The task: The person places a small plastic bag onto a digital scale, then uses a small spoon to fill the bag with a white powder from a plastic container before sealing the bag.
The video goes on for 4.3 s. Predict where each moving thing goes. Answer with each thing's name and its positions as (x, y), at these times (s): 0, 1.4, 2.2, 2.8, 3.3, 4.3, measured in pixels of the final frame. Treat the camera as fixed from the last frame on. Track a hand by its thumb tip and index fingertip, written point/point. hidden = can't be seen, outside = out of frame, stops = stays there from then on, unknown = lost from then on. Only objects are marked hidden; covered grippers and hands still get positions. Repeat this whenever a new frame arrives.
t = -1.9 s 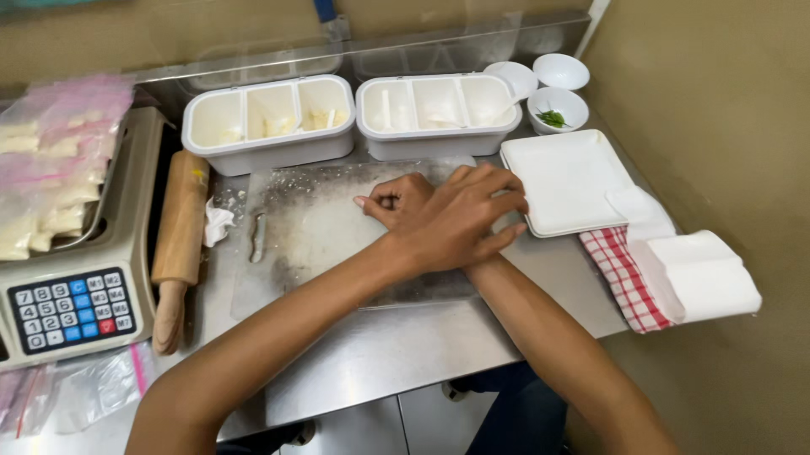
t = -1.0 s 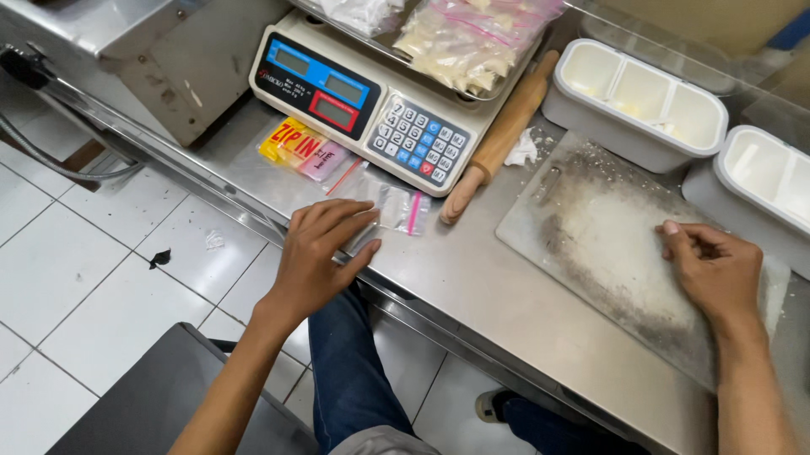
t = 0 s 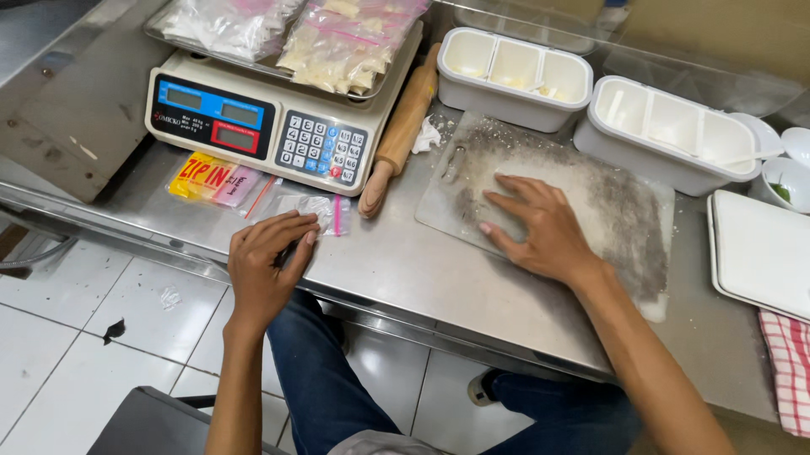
crumpled white tissue: (427, 135) (427, 135) (427, 135) (441, 133) (453, 130) hidden
left hand: (314, 233)/(320, 230) (318, 243)/(321, 230) (414, 157)/(424, 144) (414, 135)/(424, 142) (436, 120)/(432, 129) (594, 177)/(593, 179)
right hand: (487, 229)/(484, 197) (492, 259)/(482, 215) (528, 258)/(519, 231) (549, 248)/(536, 233) (547, 248)/(535, 235) (539, 247)/(534, 237)

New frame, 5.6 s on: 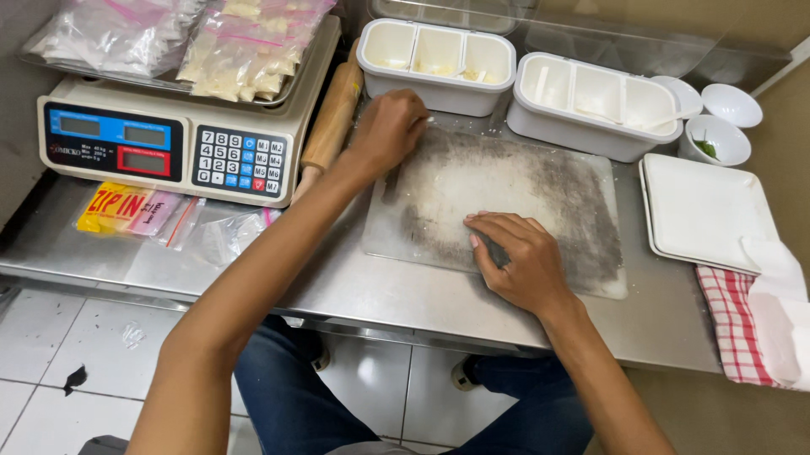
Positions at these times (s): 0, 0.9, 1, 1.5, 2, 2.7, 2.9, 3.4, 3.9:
crumpled white tissue: hidden hidden hidden hidden hidden hidden (423, 150) (461, 199) (372, 124)
left hand: (423, 122)/(424, 123) (454, 118)/(458, 116) (438, 113)/(441, 114) (389, 99)/(389, 104) (419, 108)/(423, 104) (393, 130)/(393, 136) (416, 151)/(412, 155) (448, 195)/(454, 203) (355, 121)/(360, 128)

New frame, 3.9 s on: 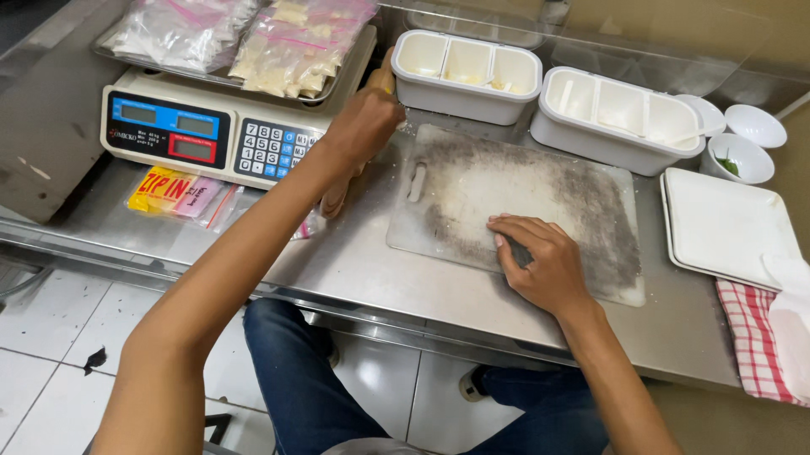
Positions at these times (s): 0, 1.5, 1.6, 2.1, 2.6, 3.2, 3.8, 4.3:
left hand: (386, 121)/(391, 129) (404, 146)/(406, 149) (404, 135)/(408, 128) (366, 204)/(370, 190) (367, 215)/(368, 218) (387, 149)/(396, 147) (388, 96)/(399, 100) (390, 101)/(404, 112)

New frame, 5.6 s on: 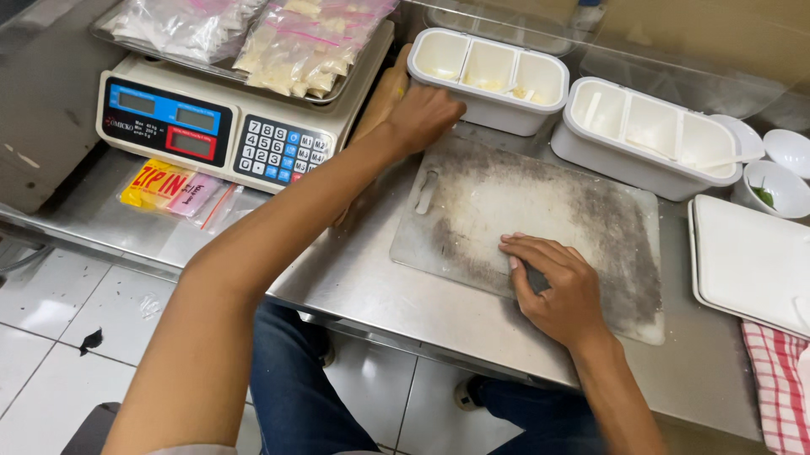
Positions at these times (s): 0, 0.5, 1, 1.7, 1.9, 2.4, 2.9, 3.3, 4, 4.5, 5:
crumpled white tissue: hidden (428, 109) (442, 136) (451, 125) hidden hidden hidden (481, 138) (420, 94) hidden hidden
left hand: (439, 110)/(440, 119) (410, 92)/(412, 100) (424, 128)/(433, 136) (447, 111)/(444, 111) (410, 107)/(425, 118) (389, 204)/(398, 215) (425, 125)/(434, 128) (463, 129)/(470, 132) (399, 85)/(407, 93) (402, 122)/(416, 128) (400, 151)/(404, 152)
right hand: (518, 260)/(501, 250) (498, 273)/(495, 223) (499, 309)/(512, 239) (496, 307)/(511, 240) (497, 309)/(512, 242) (499, 309)/(514, 245) (499, 309)/(514, 245) (500, 309)/(516, 246) (596, 334)/(660, 270) (577, 338)/(645, 270) (571, 330)/(630, 265)

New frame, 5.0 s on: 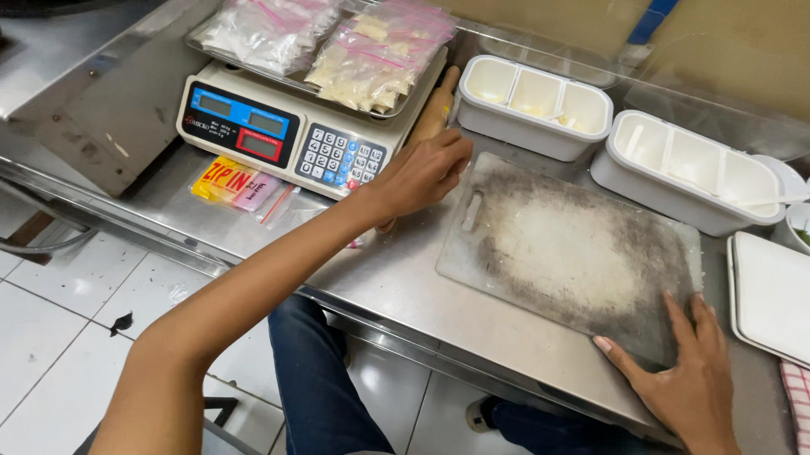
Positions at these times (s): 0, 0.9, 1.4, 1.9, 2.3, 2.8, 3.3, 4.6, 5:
small clear zip bag with pink seal: (337, 216) (337, 216) (337, 216) (337, 216) (337, 216) (337, 216) (337, 216) (326, 218) (318, 206)
left hand: (450, 166)/(454, 167) (562, 374)/(559, 361) unknown
right hand: (604, 351)/(666, 292) (541, 198)/(550, 199) (542, 192)/(543, 181) (546, 190)/(544, 180) (543, 190)/(539, 180) (544, 190)/(538, 182) stops

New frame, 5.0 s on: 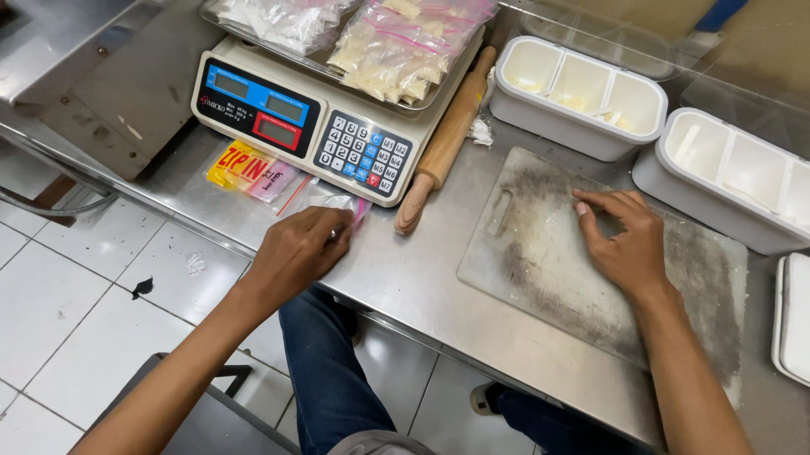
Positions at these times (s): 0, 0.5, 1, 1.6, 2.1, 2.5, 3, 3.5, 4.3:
small clear zip bag with pink seal: (339, 209) (343, 221) (315, 164) (678, 210) (685, 214) (687, 210) (681, 196) (675, 199) (685, 193)
left hand: (346, 229)/(347, 225) (347, 232)/(349, 223) (304, 162)/(308, 152) (697, 199)/(691, 178) (705, 198)/(700, 187) (703, 202)/(695, 194) (715, 194)/(694, 149) (707, 216)/(701, 184) (685, 190)/(697, 185)
right hand: (580, 205)/(574, 197) (581, 206)/(574, 197) (587, 203)/(578, 196) (699, 185)/(678, 194) (712, 197)/(708, 190) (716, 189)/(716, 189) (709, 194)/(713, 192) (697, 188)/(702, 189) (689, 183)/(693, 188)

